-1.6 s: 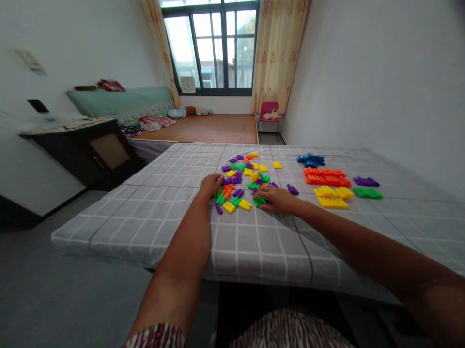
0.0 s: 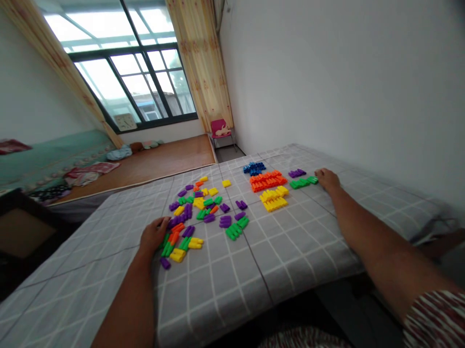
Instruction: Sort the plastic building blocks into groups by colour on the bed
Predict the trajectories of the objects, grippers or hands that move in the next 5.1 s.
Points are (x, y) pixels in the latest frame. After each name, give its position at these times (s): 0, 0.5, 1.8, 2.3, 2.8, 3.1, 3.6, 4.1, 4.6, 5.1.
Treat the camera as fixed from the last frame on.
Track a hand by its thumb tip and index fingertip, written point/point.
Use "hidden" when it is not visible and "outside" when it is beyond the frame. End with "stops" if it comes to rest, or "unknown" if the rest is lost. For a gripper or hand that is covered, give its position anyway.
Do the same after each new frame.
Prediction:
purple building block: (241, 204) (241, 204) (236, 208) (274, 163) (292, 167) (300, 169) stops
purple building block: hidden hidden hidden hidden hidden hidden hidden (195, 205) (205, 205) (307, 153)
left hand: (171, 219)/(174, 219) (211, 205)/(213, 202) (216, 216)/(214, 208) (210, 209)/(209, 202) (209, 209)/(208, 203) (209, 210)/(208, 204) (211, 212)/(211, 205) (203, 204)/(200, 204) (209, 203)/(209, 203) (210, 207)/(212, 205)
right hand: (318, 172)/(317, 176) (314, 173)/(315, 174) (235, 209)/(232, 202) (267, 164)/(269, 162) unknown

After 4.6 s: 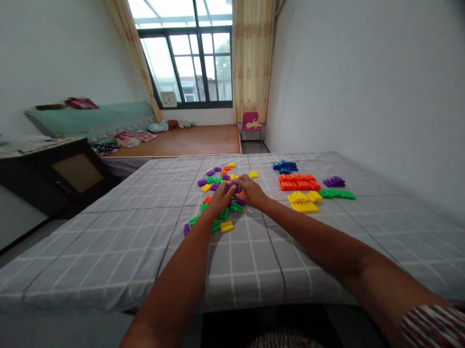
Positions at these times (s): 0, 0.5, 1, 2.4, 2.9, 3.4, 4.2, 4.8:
purple building block: (234, 187) (351, 163) (348, 182) stops
purple building block: (202, 182) (202, 182) (202, 182) (202, 182) (202, 182) (205, 183) (257, 177) (342, 169)
left hand: (236, 187)/(235, 187) (236, 190)/(236, 189) (236, 191)/(235, 191) (235, 191)/(235, 190) (204, 172)/(206, 170) (210, 182)/(208, 183) (258, 181)/(254, 179) (261, 195)/(260, 194)
right hand: (236, 194)/(231, 183) (343, 169)/(347, 163) (347, 185)/(343, 177) (353, 174)/(357, 171) unknown

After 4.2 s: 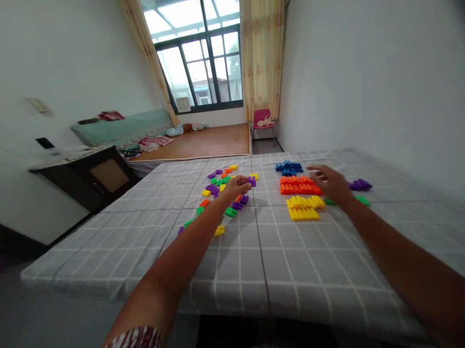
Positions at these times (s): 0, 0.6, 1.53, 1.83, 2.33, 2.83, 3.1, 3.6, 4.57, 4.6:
purple building block: (252, 181) (350, 171) (341, 180) hidden hidden hidden hidden hidden hidden hidden
purple building block: (211, 176) (211, 176) (211, 176) (211, 176) (215, 174) (219, 173) (222, 180) (251, 196) (356, 178) (355, 178)
left hand: (253, 185)/(250, 182) (255, 200)/(255, 198) (244, 203)/(248, 202) (246, 206)/(253, 204) (214, 181)/(218, 179) (220, 177)/(222, 173) (221, 185)/(225, 180) (249, 202)/(248, 195) (250, 208)/(255, 206) (250, 209)/(255, 207)
right hand: (310, 176)/(306, 169) (342, 181)/(341, 168) (345, 188)/(339, 178) (315, 177)/(309, 169) (254, 203)/(247, 199) (256, 203)/(247, 200) (256, 204)/(248, 202) (250, 202)/(247, 191) (353, 181)/(350, 168) (352, 182)/(349, 169)

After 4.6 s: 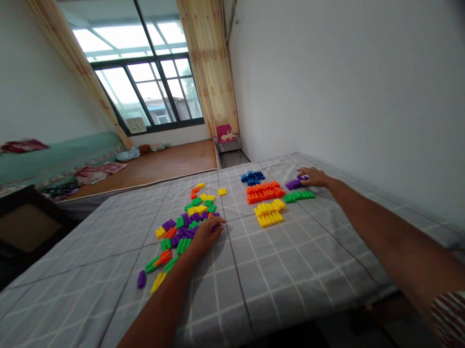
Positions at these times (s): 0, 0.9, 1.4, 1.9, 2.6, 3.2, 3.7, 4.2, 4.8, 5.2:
purple building block: (169, 225) (169, 225) (168, 226) (169, 221) (297, 168) (306, 173) (285, 175) (286, 180) stops
left hand: (222, 227)/(227, 224) (202, 231)/(209, 227) (174, 231)/(176, 218) (179, 221)/(179, 215) (169, 224)/(172, 220) (169, 226)/(172, 222) (170, 227)/(172, 224) (172, 227)/(174, 225) (176, 230)/(180, 226) (174, 229)/(180, 225)
right hand: (301, 182)/(298, 171) (222, 221)/(213, 221) (206, 221)/(201, 220) (183, 229)/(174, 220) (299, 173)/(298, 166) (308, 178)/(304, 172) (289, 179)/(284, 175) (289, 177)/(283, 177) (207, 217)/(202, 217) (206, 216)/(194, 221)

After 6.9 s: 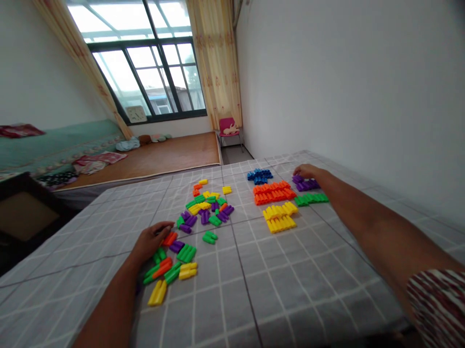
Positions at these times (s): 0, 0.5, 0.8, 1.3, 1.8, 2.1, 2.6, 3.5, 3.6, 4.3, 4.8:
purple building block: (205, 217) (205, 217) (205, 217) (205, 217) (199, 220) (197, 222) (250, 178) (299, 179) (299, 179) hidden hidden
purple building block: hidden hidden hidden hidden hidden hidden (205, 225) (205, 225) (205, 225) (205, 225) (218, 220)
right hand: (299, 178)/(295, 177) (294, 168)/(288, 168) (224, 199)/(221, 198) (194, 216)/(194, 216) unknown

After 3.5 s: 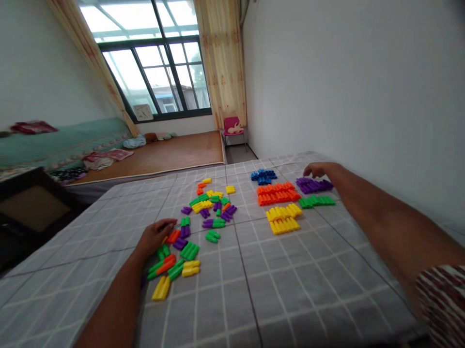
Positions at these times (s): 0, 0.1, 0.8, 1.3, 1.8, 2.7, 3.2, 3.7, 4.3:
purple building block: (208, 223) (208, 223) (208, 223) (221, 219) (234, 220) (310, 173) (308, 180) (308, 180) hidden

